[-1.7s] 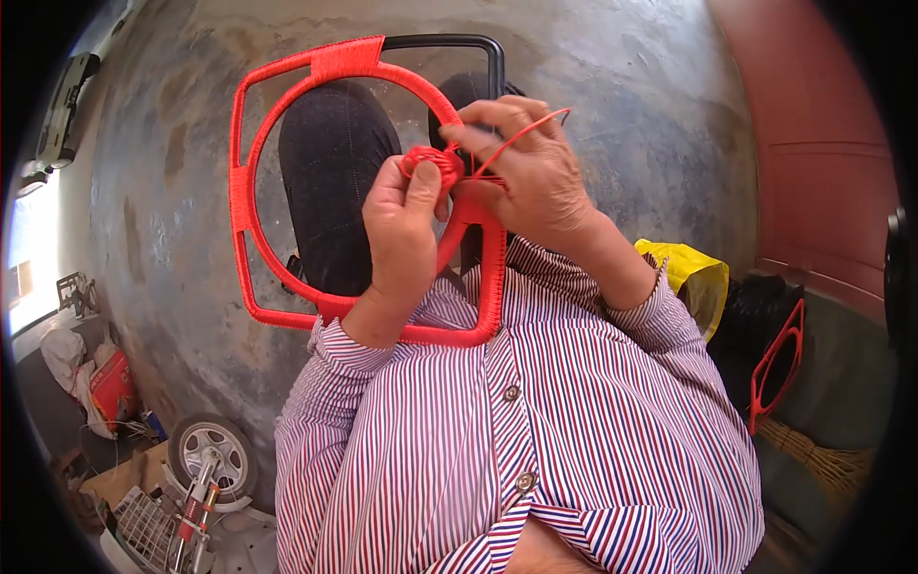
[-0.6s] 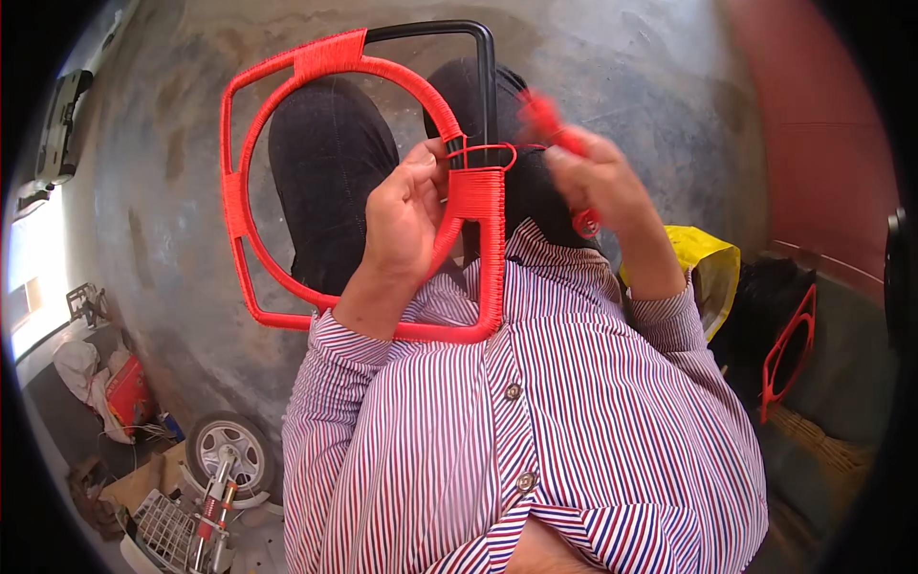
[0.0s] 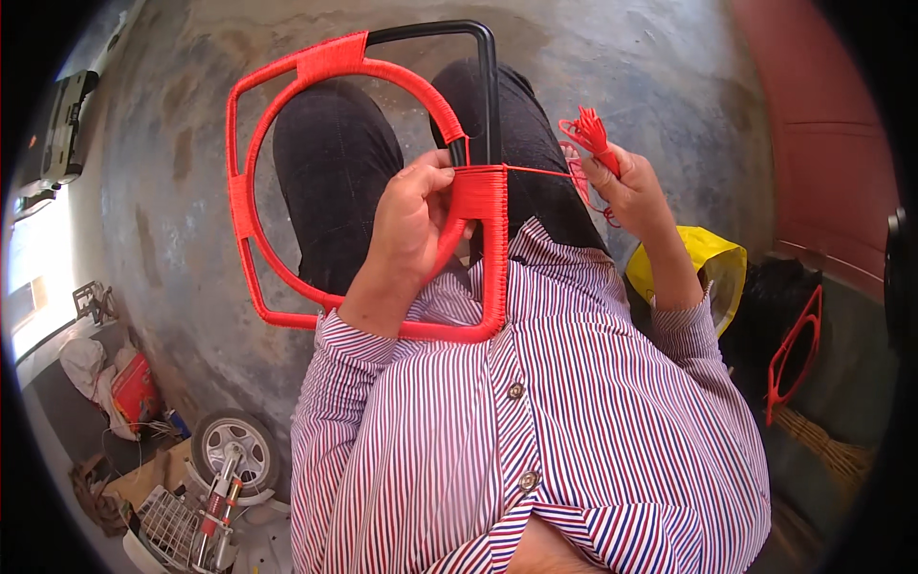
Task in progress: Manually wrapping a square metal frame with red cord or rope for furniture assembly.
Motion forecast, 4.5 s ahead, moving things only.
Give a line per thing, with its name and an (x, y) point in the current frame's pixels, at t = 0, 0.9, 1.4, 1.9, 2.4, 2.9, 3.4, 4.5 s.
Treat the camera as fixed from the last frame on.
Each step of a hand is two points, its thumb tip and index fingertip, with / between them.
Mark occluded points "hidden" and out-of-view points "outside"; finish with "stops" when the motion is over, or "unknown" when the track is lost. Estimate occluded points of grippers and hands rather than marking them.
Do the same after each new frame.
bundle of red cord: (600, 155) (548, 76) (440, 109) (511, 140) (695, 144) (575, 148) (644, 140) (502, 154)
left hand: (444, 168)/(464, 160) (420, 152)/(436, 135) (451, 167)/(446, 151) (458, 165)/(456, 146) (453, 157)/(461, 144) (460, 171)/(464, 163) (445, 164)/(459, 161) (420, 147)/(435, 147)
right hand: (583, 165)/(577, 156) (537, 113)/(542, 95) (512, 146)/(517, 121) (537, 157)/(531, 139) (706, 118)/(698, 118) (554, 159)/(545, 136) (642, 126)/(629, 109) (518, 139)/(515, 107)

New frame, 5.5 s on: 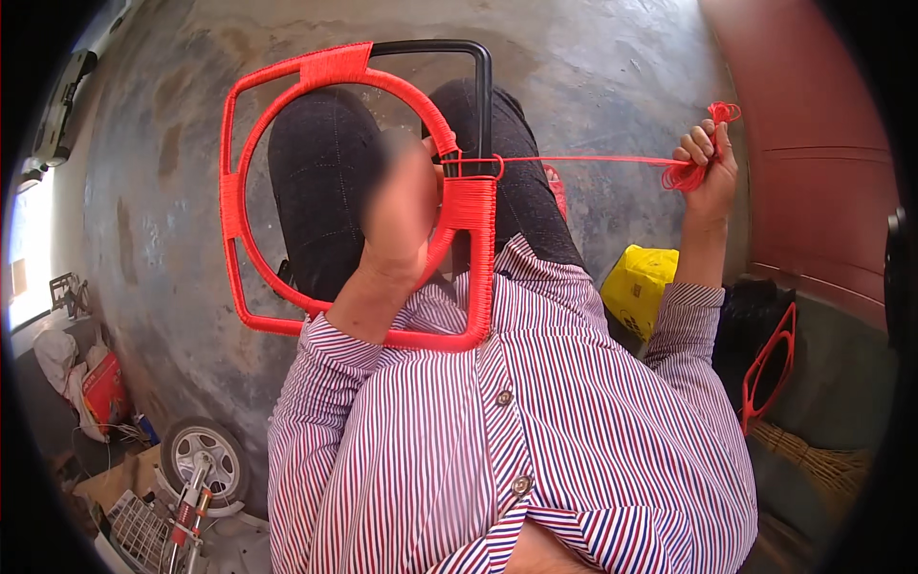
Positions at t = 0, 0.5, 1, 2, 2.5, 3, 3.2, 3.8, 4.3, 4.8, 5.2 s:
bundle of red cord: (703, 151) (678, 145) (647, 138) (559, 190) (559, 198) (567, 197) (609, 151) (400, 136) (586, 178) (647, 170) (526, 180)
left hand: (411, 150)/(450, 142) (391, 172)/(437, 151) (423, 179)/(458, 151) (430, 180)/(456, 170) (437, 180)/(461, 171) (442, 180)/(465, 171) (427, 173)/(449, 160) (440, 182)/(435, 169) (443, 180)/(454, 162) (448, 176)/(455, 164) (456, 183)/(454, 170)
right hand: (717, 126)/(703, 127) (374, 433)/(334, 403) (636, 121)/(620, 108) (546, 187)/(547, 199) (546, 200)/(540, 207) (558, 192)/(555, 202) (594, 135)/(581, 129) (504, 169)/(513, 142) (623, 183)/(626, 185) (653, 161)/(636, 143) (521, 173)/(515, 150)

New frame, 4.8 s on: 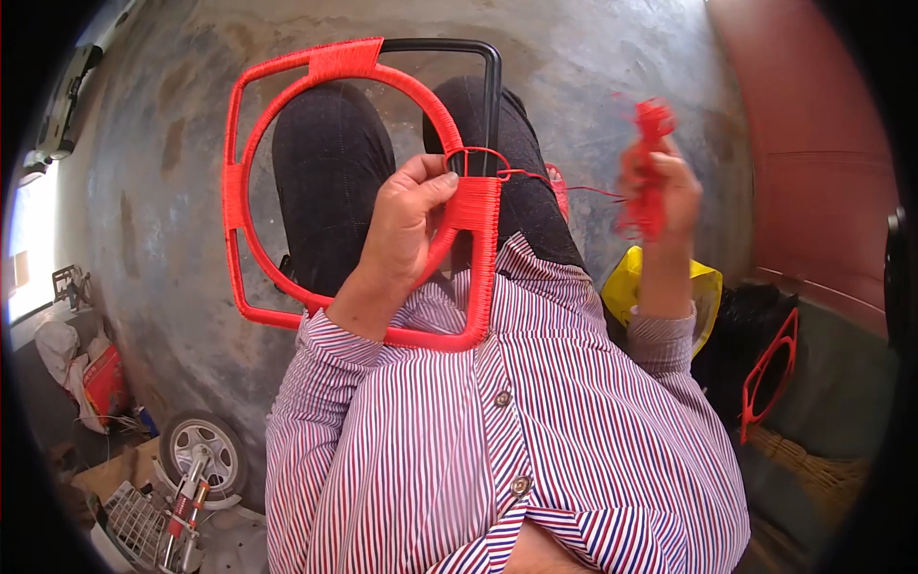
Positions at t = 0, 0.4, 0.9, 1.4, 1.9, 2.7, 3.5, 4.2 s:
square metal frame with inner ring, partly wrapped in red cord: (359, 191) (362, 188) (358, 194) (359, 192) (358, 193) (342, 203) (351, 196) (357, 192)
bundle of red cord: (650, 169) (528, 179) (568, 187) (755, 192) (521, 151) (522, 137) (685, 162) (572, 183)
left hand: (449, 174)/(457, 162) (457, 181)/(456, 167) (452, 181)/(454, 171) (429, 162)/(450, 160) (471, 178)/(477, 170) (417, 152)/(439, 154) (427, 141)/(474, 141) (440, 175)/(472, 155)
right hand: (657, 160)/(639, 142) (523, 171)/(518, 148) (562, 178)/(550, 152) (774, 175)/(757, 157) (506, 191)/(493, 134) (530, 146)/(517, 135) (697, 137)/(685, 126) (558, 178)/(564, 189)

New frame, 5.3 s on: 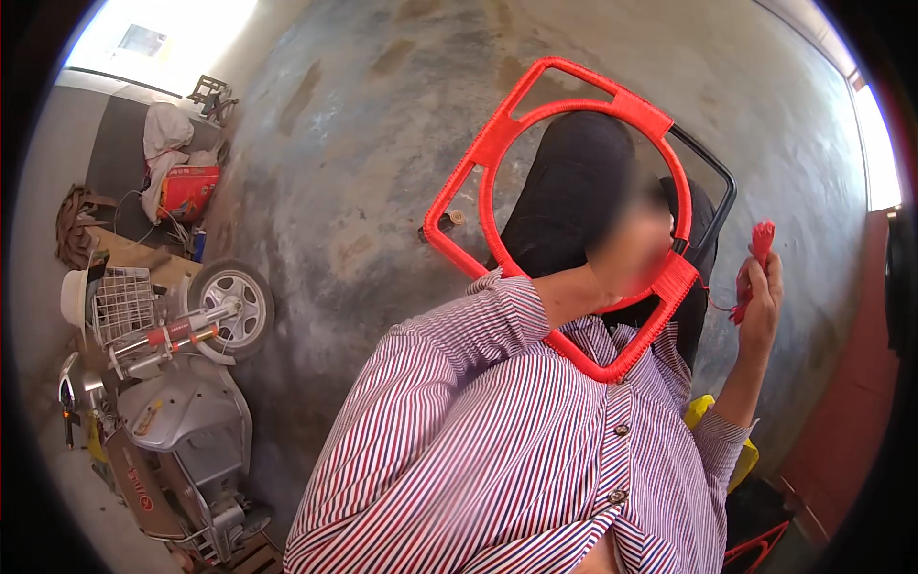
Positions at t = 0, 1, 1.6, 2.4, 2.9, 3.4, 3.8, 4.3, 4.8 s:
square metal frame with inner ring, partly wrapped in red cord: (582, 212) (584, 213) (586, 210) (585, 211) (582, 211) (582, 211) (592, 209) (585, 212) (608, 212)
bundle of red cord: (756, 267) (660, 213) (799, 357) (733, 290) (763, 307) (809, 366) (681, 312) (691, 284) (662, 259)
left hand: (669, 218)/(673, 228) (666, 259)/(674, 247) (664, 247)/(677, 237) (666, 260)/(667, 254) (674, 258)/(676, 262) (679, 258)/(680, 269) (672, 259)/(679, 270) (653, 252)/(665, 259) (657, 252)/(660, 261)
right hand: (749, 260)/(749, 246) (697, 273)/(699, 270) (831, 355)/(823, 361) (724, 291)/(733, 281) (765, 302)/(767, 287) (833, 363)/(831, 347) (670, 326)/(666, 296) (664, 291)/(674, 253) (673, 270)/(680, 249)

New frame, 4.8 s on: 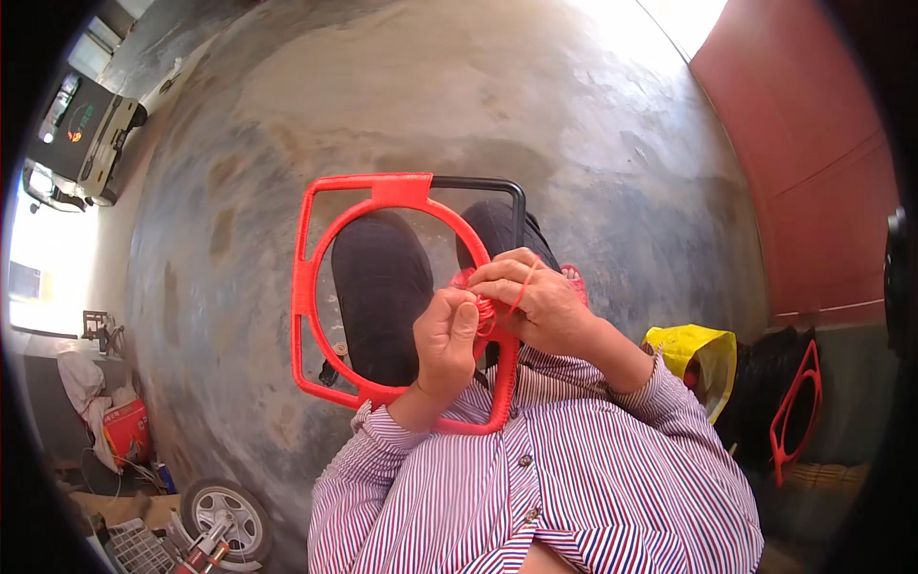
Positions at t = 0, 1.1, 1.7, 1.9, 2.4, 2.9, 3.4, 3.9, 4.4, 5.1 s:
bundle of red cord: (475, 301) (646, 247) (571, 271) (577, 289) (587, 290) (593, 256) (501, 250) (471, 254) (675, 259) (578, 278)
left hand: (464, 301)/(477, 302) (457, 276)/(491, 271) (473, 303)/(496, 277) (477, 292)/(500, 270) (478, 292)/(502, 280) (480, 276)/(495, 275) (472, 279)/(470, 268) (488, 289)/(491, 276) (484, 281)/(494, 269) (494, 292)/(496, 283)
right hand: (492, 301)/(483, 282) (646, 226)/(634, 226) (559, 278)/(564, 290) (570, 298)/(578, 312) (578, 302)/(583, 311) (584, 251)/(578, 248) (509, 255)/(510, 225) (523, 286)/(520, 278) (686, 236)/(670, 232) (577, 280)/(577, 252)

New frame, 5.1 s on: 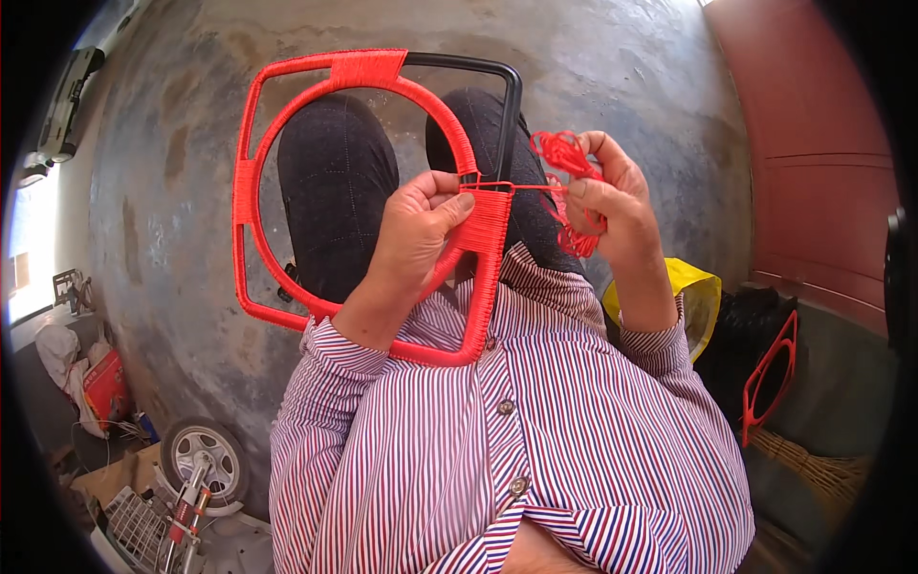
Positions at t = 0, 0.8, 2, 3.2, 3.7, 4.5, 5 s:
bundle of red cord: (577, 187) (728, 194) (531, 145) (568, 175) (561, 197) (598, 136) (466, 137)
left hand: (469, 194)/(472, 184) (450, 177)/(458, 172) (407, 166)/(432, 169) (456, 184)/(484, 169) (452, 185)/(476, 169) (438, 172)/(453, 160) (449, 173)/(444, 161)
right hand: (576, 188)/(577, 155) (741, 174)/(734, 164) (556, 172)/(546, 155) (554, 176)/(556, 186) (549, 199)/(546, 206) (593, 138)/(578, 125) (497, 140)/(507, 94)

